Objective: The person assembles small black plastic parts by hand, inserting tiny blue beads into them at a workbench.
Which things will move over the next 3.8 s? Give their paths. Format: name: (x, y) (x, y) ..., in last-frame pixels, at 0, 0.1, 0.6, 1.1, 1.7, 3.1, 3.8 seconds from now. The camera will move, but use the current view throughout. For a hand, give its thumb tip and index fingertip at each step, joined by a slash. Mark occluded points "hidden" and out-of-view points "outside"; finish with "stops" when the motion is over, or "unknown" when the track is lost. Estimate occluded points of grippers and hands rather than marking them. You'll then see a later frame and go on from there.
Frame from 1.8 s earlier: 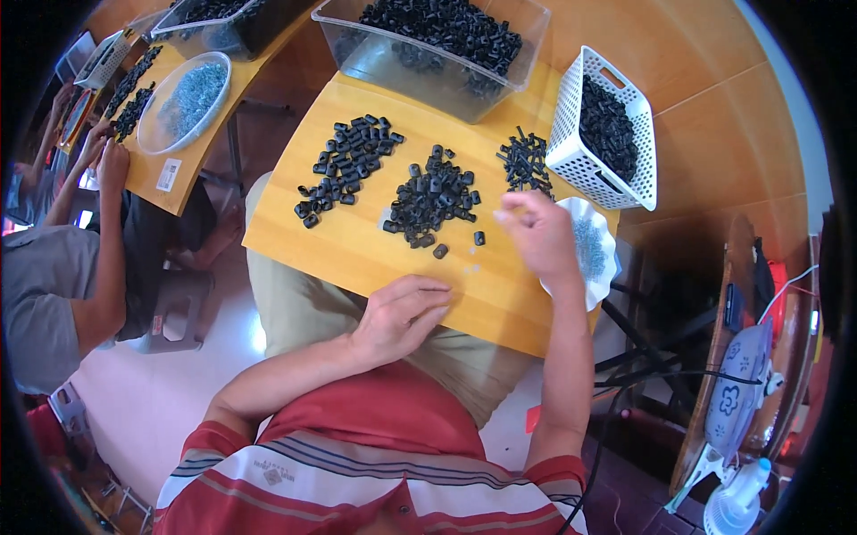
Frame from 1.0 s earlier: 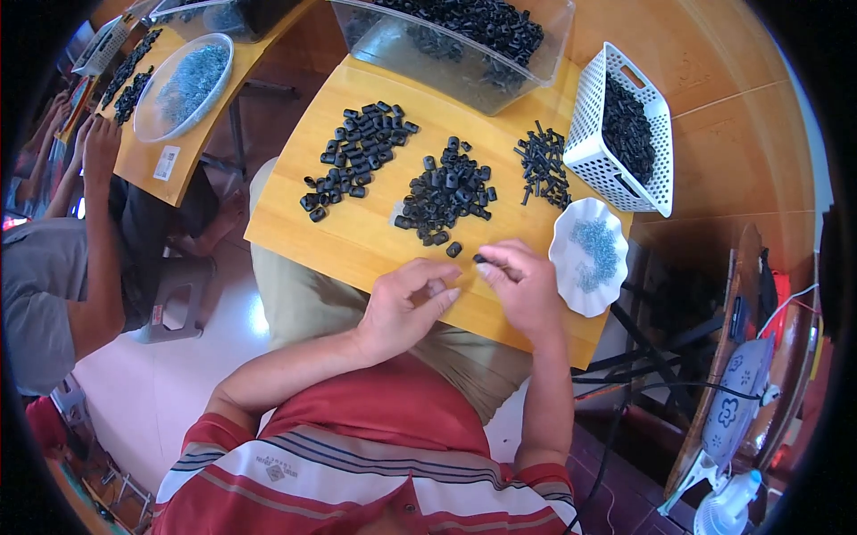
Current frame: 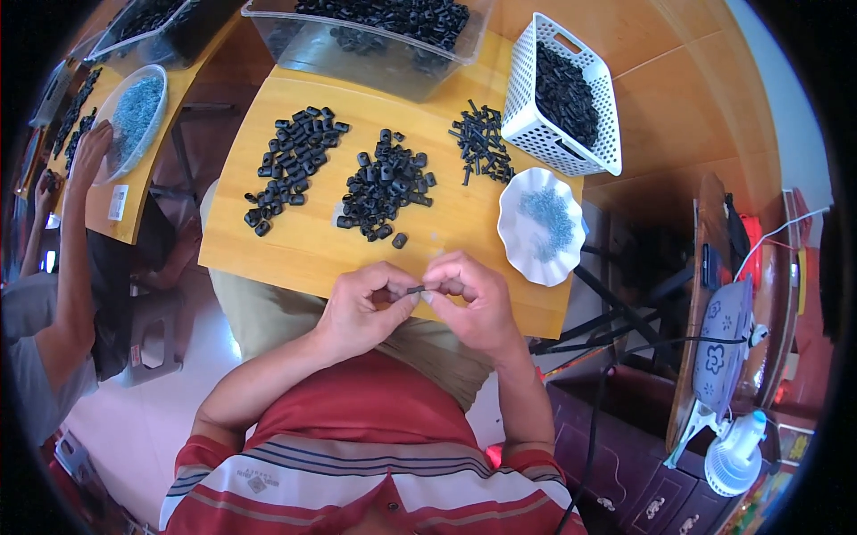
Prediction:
thin black plastic pin: hidden hidden hidden hidden hidden (426, 204) (429, 267)
right hand: (430, 292)/(429, 279) (459, 279)/(460, 269) (536, 241)/(537, 231) (532, 235)/(530, 227) (441, 285)/(436, 278) (431, 209)/(435, 198) (430, 275)/(431, 264)

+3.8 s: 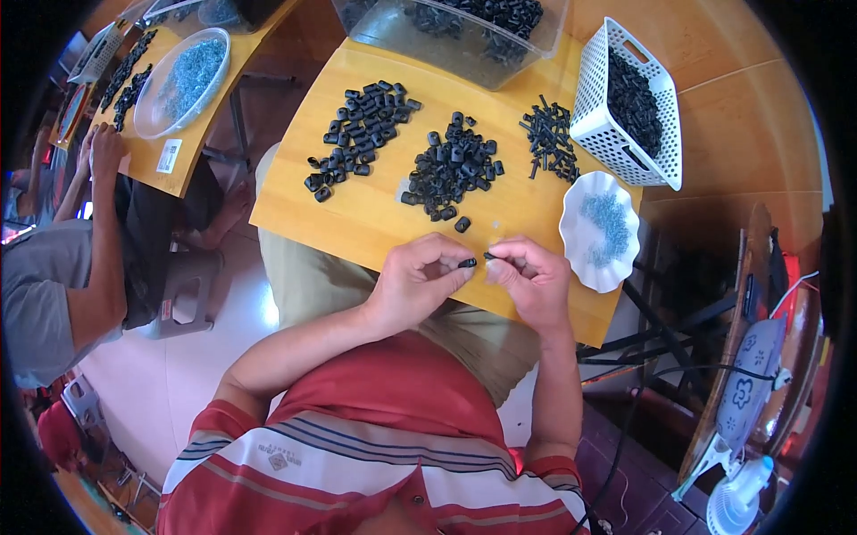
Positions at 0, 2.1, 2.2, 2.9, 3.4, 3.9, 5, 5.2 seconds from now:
small black plastic housing: (467, 263) (470, 283) (469, 283) (465, 288) hidden hidden hidden hidden
left hand: (468, 274)/(471, 261) (468, 291)/(469, 278) (468, 291)/(469, 278) (464, 296)/(468, 283) (466, 295)/(471, 277) (463, 280)/(467, 256) (464, 282)/(468, 261) (458, 275)/(463, 252)
right hand: (488, 263)/(490, 253) (475, 280)/(472, 279) (475, 281)/(472, 279) (473, 284)/(473, 285) (470, 281)/(479, 278) (638, 139)/(648, 134) (490, 219)/(493, 207) (486, 233)/(488, 219)

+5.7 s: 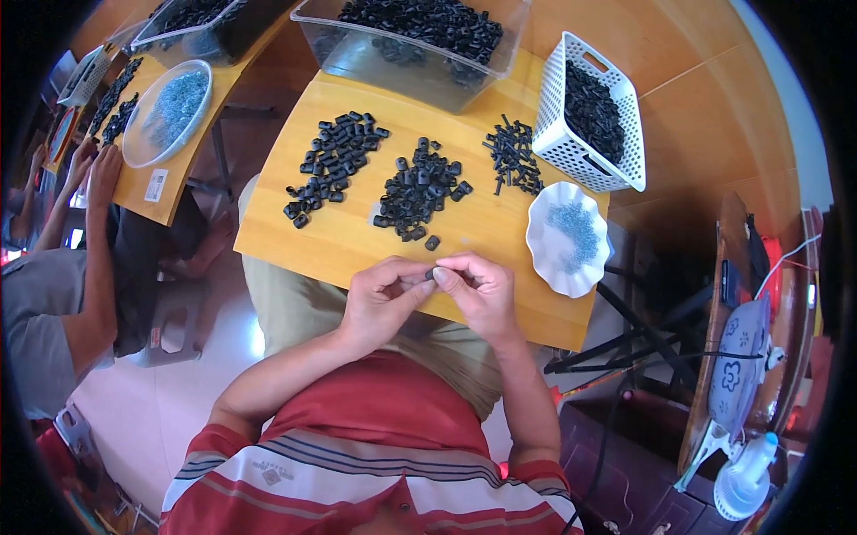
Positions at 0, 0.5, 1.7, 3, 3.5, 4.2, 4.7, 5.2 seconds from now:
small black plastic housing: (430, 274) (427, 275) (430, 281) hidden (542, 242) (559, 242) stops
left hand: (427, 287)/(431, 272) (419, 280)/(422, 268) (425, 284)/(427, 276) (442, 289)/(441, 281) (551, 249)/(545, 242) (568, 249)/(562, 242) stops
right hand: (438, 274)/(436, 268) (523, 245)/(527, 235) (556, 228)/(557, 223) (561, 238)/(565, 233) (576, 244)/(579, 238) (578, 247)/(567, 246) (577, 250)/(570, 245) (580, 253)/(584, 245)

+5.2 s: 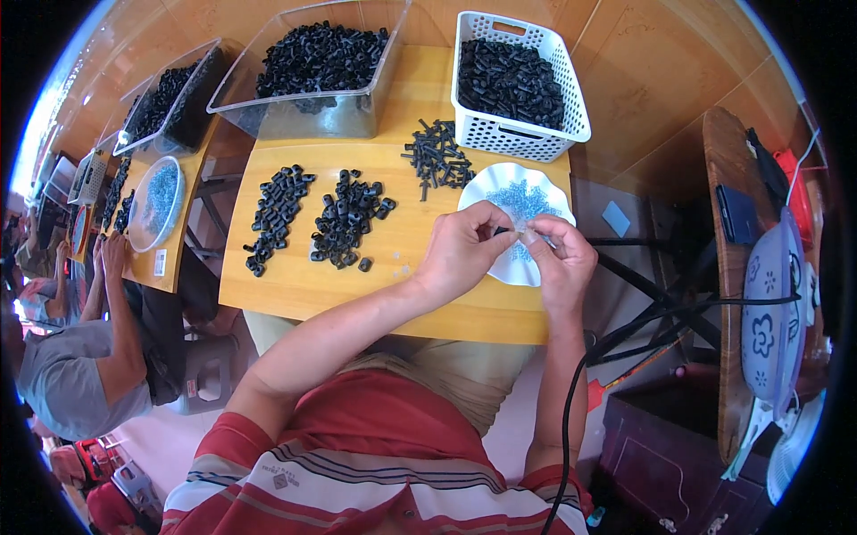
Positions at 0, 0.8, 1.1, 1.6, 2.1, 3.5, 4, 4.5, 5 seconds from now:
small black plastic housing: (503, 231) (480, 262) (457, 273) (419, 283) (386, 291) (379, 294) (380, 297) (373, 294) (372, 289)
tiny blue bead: (521, 230) (492, 261) hidden hidden hidden hidden hidden hidden hidden
thin black plastic pin: hidden hidden hidden hidden hidden (361, 172) (375, 171) (389, 225) (384, 276)
left hand: (512, 235)/(502, 231) (480, 269)/(478, 245) (460, 278)/(458, 259) (420, 288)/(418, 270) (387, 296)/(383, 284) (379, 301)/(377, 293) (382, 303)/(378, 293) (375, 301)/(373, 294) (371, 298)/(372, 290)
right hand: (528, 234)/(532, 224) (493, 263)/(494, 258) (473, 272)/(477, 266) (429, 283)/(433, 278) (392, 200)/(386, 180) (378, 175)/(372, 167) (377, 175)/(375, 165) (398, 234)/(394, 221) (388, 279)/(387, 273)

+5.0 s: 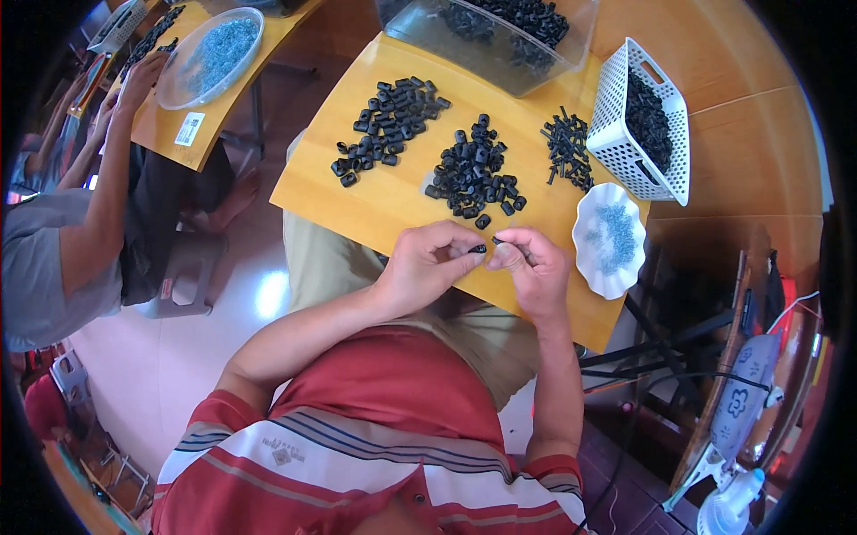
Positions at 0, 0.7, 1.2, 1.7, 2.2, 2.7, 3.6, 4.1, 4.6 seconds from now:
small black plastic housing: (478, 249) (476, 256) (476, 261) (480, 263) (481, 269) hidden hidden hidden hidden
thin black plastic pin: (497, 241) (486, 257) (485, 263) hidden hidden hidden hidden hidden hidden
small black plastic housing: hidden hidden hidden hidden hidden (519, 204) (519, 204) (512, 219) (503, 233)
left hand: (475, 258)/(476, 249) (475, 262)/(474, 241) (473, 268)/(471, 248) (479, 271)/(483, 252) (479, 275)/(483, 262) (477, 279)/(485, 263) (479, 302)/(481, 292) (476, 311)/(476, 303) (452, 298)/(460, 302)
right hand: (499, 245)/(496, 238) (486, 261)/(487, 253) (487, 263)/(480, 258) (492, 259)/(483, 257) (493, 266)/(489, 264) (489, 264)/(489, 260) (520, 221)/(521, 200) (509, 227)/(508, 211) (485, 236)/(494, 215)

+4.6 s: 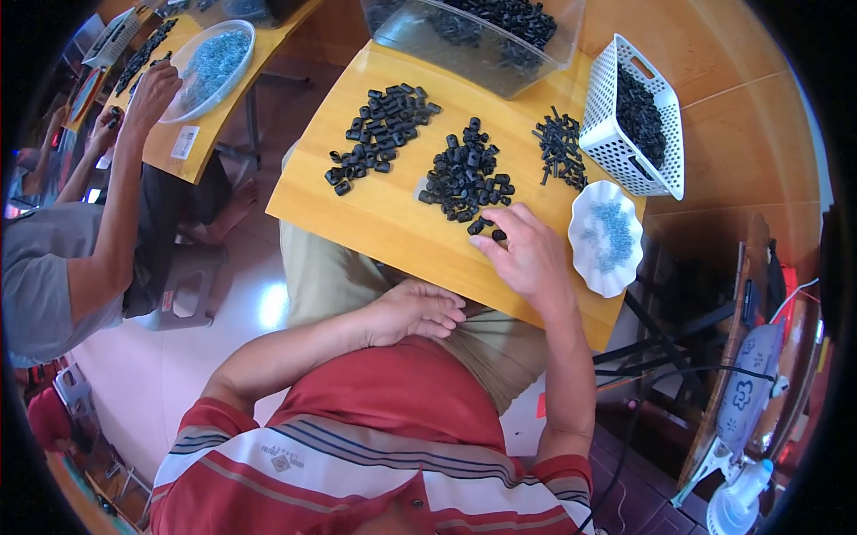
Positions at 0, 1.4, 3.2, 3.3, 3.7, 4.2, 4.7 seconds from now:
small black plastic housing: (498, 235) (427, 294) hidden hidden hidden hidden hidden
small black plastic housing: (487, 219) (419, 303) hidden hidden hidden hidden hidden
small black plastic housing: (475, 227) (457, 262) hidden hidden hidden hidden hidden
left hand: (450, 302)/(459, 305) (434, 277)/(456, 286) (335, 119)/(343, 122) (337, 118)/(344, 121) (346, 118)/(353, 120) stops
right hand: (481, 239)/(489, 217) (457, 269)/(464, 257) (465, 276)/(468, 267) (470, 271)/(472, 262) (520, 211)/(514, 187) (508, 222)/(507, 206) (512, 221)/(512, 208)

